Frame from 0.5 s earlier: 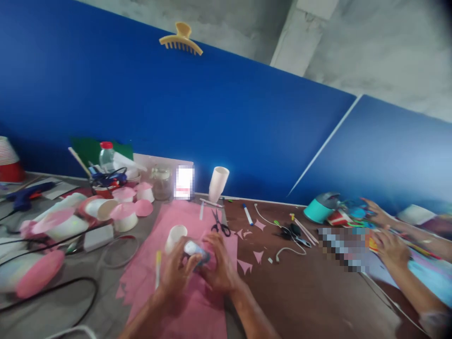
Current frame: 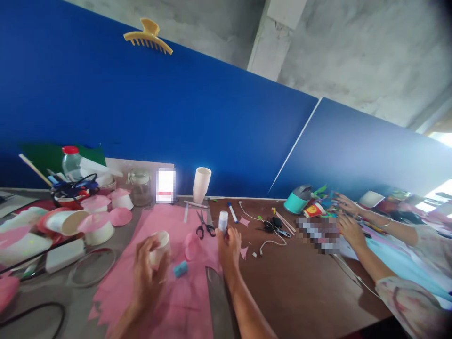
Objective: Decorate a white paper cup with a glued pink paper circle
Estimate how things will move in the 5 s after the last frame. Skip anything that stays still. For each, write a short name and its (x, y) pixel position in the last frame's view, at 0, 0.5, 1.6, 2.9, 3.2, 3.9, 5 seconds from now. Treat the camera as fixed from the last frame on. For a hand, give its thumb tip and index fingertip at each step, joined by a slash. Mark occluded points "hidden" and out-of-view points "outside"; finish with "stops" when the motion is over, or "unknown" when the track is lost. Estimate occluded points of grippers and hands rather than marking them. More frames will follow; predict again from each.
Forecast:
glue stick: (223, 223) (224, 229) (228, 231) stops
blue glue stick cap: (181, 269) hidden (180, 262) (237, 224) (237, 222) (235, 219) (232, 219)
right hand: (218, 229)/(218, 229) (223, 237)/(225, 237) (174, 274)/(175, 248) (240, 221)/(237, 221) (238, 218)/(237, 220) (235, 214)/(235, 222) (227, 222)/(230, 222)

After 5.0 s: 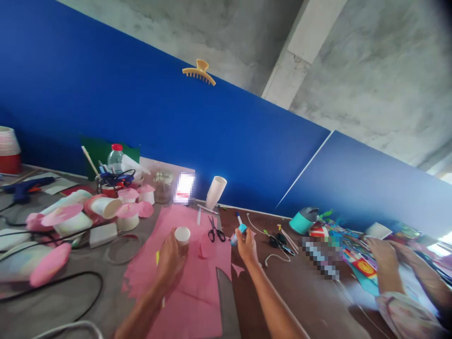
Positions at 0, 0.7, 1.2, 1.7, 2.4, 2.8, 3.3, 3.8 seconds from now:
white paper cup: (182, 238) (182, 240) (183, 240) (183, 241) (179, 246) (180, 249) (182, 250) hidden
pink paper circle: (206, 246) (206, 246) (208, 230) (191, 236) (183, 237) (185, 237) (187, 237) hidden
left hand: (183, 243)/(180, 230) (184, 245)/(182, 234) (185, 246)/(182, 234) (185, 245)/(181, 231) (183, 249)/(175, 228) (171, 232)/(171, 226) (179, 233)/(179, 229) (176, 236)/(175, 227)
right hand: (238, 230)/(239, 230) (204, 251)/(208, 244) (214, 236)/(213, 241) (199, 238)/(200, 240) (193, 238)/(195, 242) unknown

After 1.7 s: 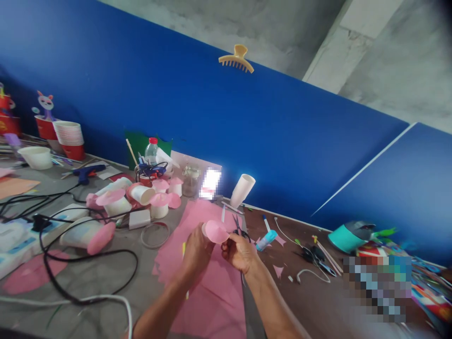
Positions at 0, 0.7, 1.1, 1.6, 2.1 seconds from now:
white paper cup: (208, 234) (204, 239) (205, 242) (207, 244) hidden
left hand: (210, 239)/(206, 225) (208, 242)/(200, 221) (197, 224)/(197, 219) (204, 227)/(204, 222) (202, 229)/(201, 220)

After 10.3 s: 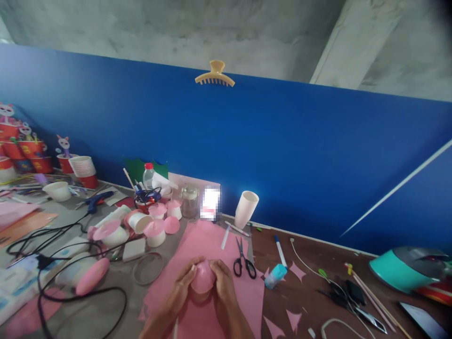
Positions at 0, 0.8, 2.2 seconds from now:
right hand: (213, 262)/(208, 270) (226, 260)/(216, 254) (209, 268)/(204, 262)

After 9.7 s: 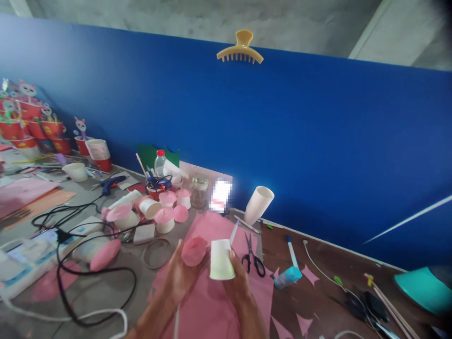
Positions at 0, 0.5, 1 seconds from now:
left hand: (188, 238)/(202, 240) (197, 244)/(203, 241) unknown

